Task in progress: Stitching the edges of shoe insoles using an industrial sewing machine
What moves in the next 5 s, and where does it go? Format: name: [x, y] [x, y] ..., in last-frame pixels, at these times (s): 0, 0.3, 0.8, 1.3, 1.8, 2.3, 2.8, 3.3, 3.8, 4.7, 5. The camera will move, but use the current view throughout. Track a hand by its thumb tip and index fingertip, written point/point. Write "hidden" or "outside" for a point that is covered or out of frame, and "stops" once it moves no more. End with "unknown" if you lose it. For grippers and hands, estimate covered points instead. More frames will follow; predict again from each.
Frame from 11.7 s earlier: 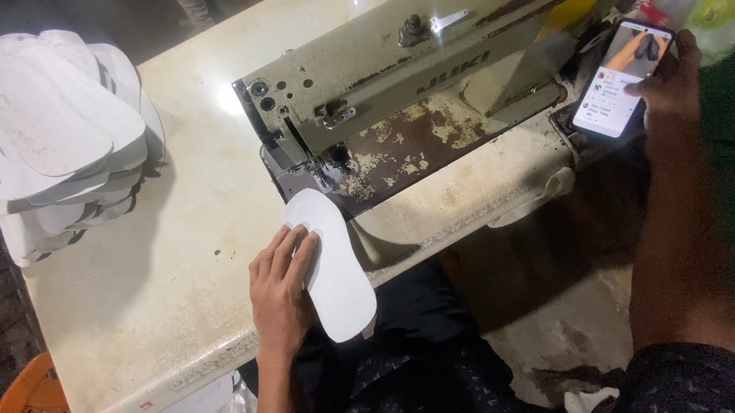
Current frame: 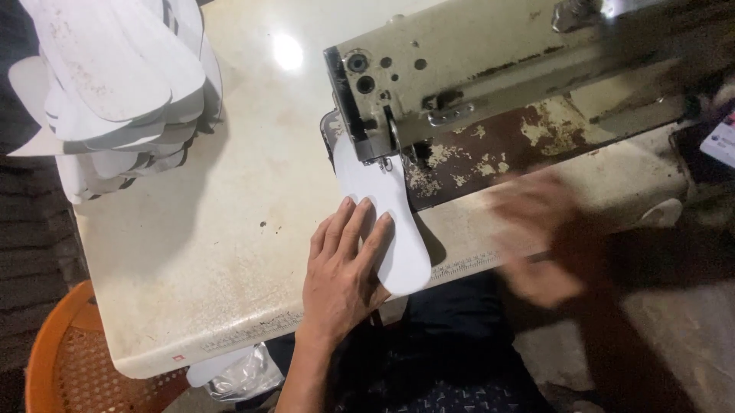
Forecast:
white shoe insole: [381, 213] [382, 200] [387, 190] [383, 182] [381, 181] [376, 177] [374, 174] [374, 172] [374, 172] [333, 178] [349, 205]
left hand: [407, 279]/[386, 216] [417, 291]/[389, 212] [394, 242]/[368, 174] [379, 228]/[355, 165] [372, 213]/[353, 154] [372, 201]/[354, 141] [370, 193]/[354, 128] [368, 182]/[359, 124] [360, 173]/[358, 134] [359, 206]/[341, 170] [345, 243]/[348, 209]
right hand: [570, 251]/[522, 197] [417, 257]/[416, 223] [415, 240]/[413, 208] [410, 226]/[412, 194] [407, 233]/[414, 209] [394, 237]/[408, 194] [396, 230]/[408, 193] [392, 225]/[406, 184] [387, 229]/[402, 179] [392, 235]/[407, 184] [391, 231]/[411, 175]

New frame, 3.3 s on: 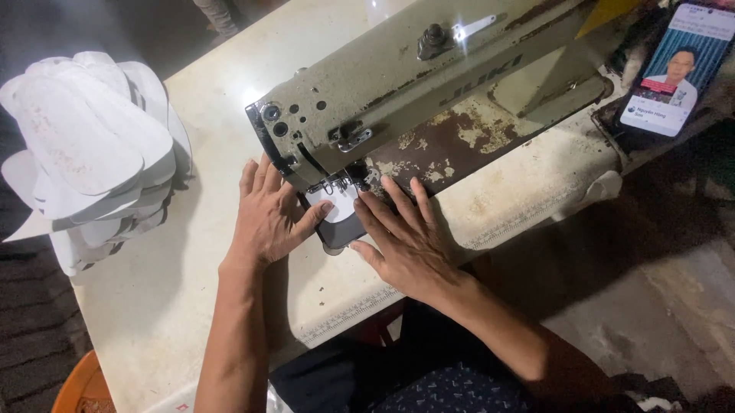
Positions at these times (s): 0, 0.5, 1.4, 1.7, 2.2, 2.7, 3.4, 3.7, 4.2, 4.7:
white shoe insole: [330, 197] [331, 197] [291, 210] [309, 231] [340, 250] [351, 240] [351, 228] [351, 224] [347, 219] [345, 214]
left hand: [329, 207]/[312, 157] [322, 200]/[315, 165] [321, 230]/[302, 201] [313, 266]/[311, 235] [344, 305]/[342, 272] [375, 310]/[367, 278] [378, 295]/[360, 250] [375, 287]/[349, 239] [367, 273]/[342, 229] [365, 260]/[326, 215]
right hand: [351, 242]/[356, 203] [347, 247]/[354, 199] [352, 252]/[357, 203] [353, 248]/[356, 194] [366, 235]/[357, 198] [378, 226]/[360, 202] [382, 228]/[368, 203] stops

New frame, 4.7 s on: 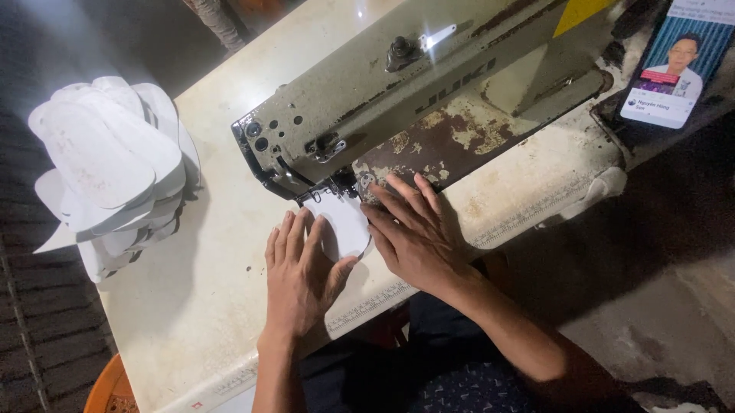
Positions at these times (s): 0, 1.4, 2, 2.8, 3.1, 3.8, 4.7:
white shoe insole: [339, 218] [329, 206] [322, 198] [301, 231] [328, 244] [333, 229] [324, 216]
left hand: [361, 262]/[322, 219] [333, 229]/[313, 187] [333, 217]/[315, 176] [346, 272]/[307, 231] [361, 292]/[336, 255] [374, 304]/[371, 276] outside
right hand: [369, 228]/[360, 209] [350, 246]/[350, 205] [349, 247]/[349, 205] [356, 243]/[352, 206] [362, 238]/[358, 202] [359, 244]/[352, 202] [346, 252]/[353, 215]

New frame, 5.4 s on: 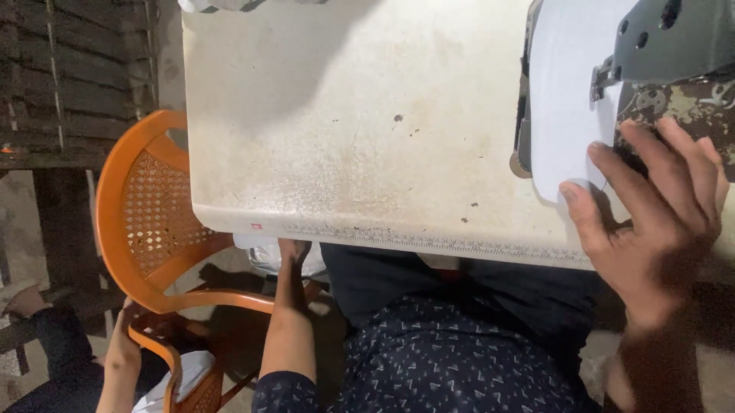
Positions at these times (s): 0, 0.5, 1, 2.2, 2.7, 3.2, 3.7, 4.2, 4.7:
white shoe insole: [571, 92] [585, 76] [596, 49] [604, 97] outside outside outside outside outside
white shoe insole: hidden [176, 246] [289, 198] [565, 270] [594, 264] [604, 244] [590, 222] [590, 203] [585, 183]
left hand: [236, 222]/[235, 218] [162, 270]/[162, 262] [280, 277]/[271, 243] [548, 287]/[577, 239] [567, 242]/[605, 208] [566, 220]/[608, 183] [524, 128]/[561, 99] [513, 43]/[540, 0] [431, 15]/outside
right hand: [568, 180]/[593, 156] [578, 185]/[599, 162] [588, 188]/[619, 154] [615, 201]/[645, 147] [606, 213]/[638, 169] [589, 235]/[644, 178] [561, 240]/[636, 164] [546, 253]/[643, 170] [541, 251]/[627, 173]

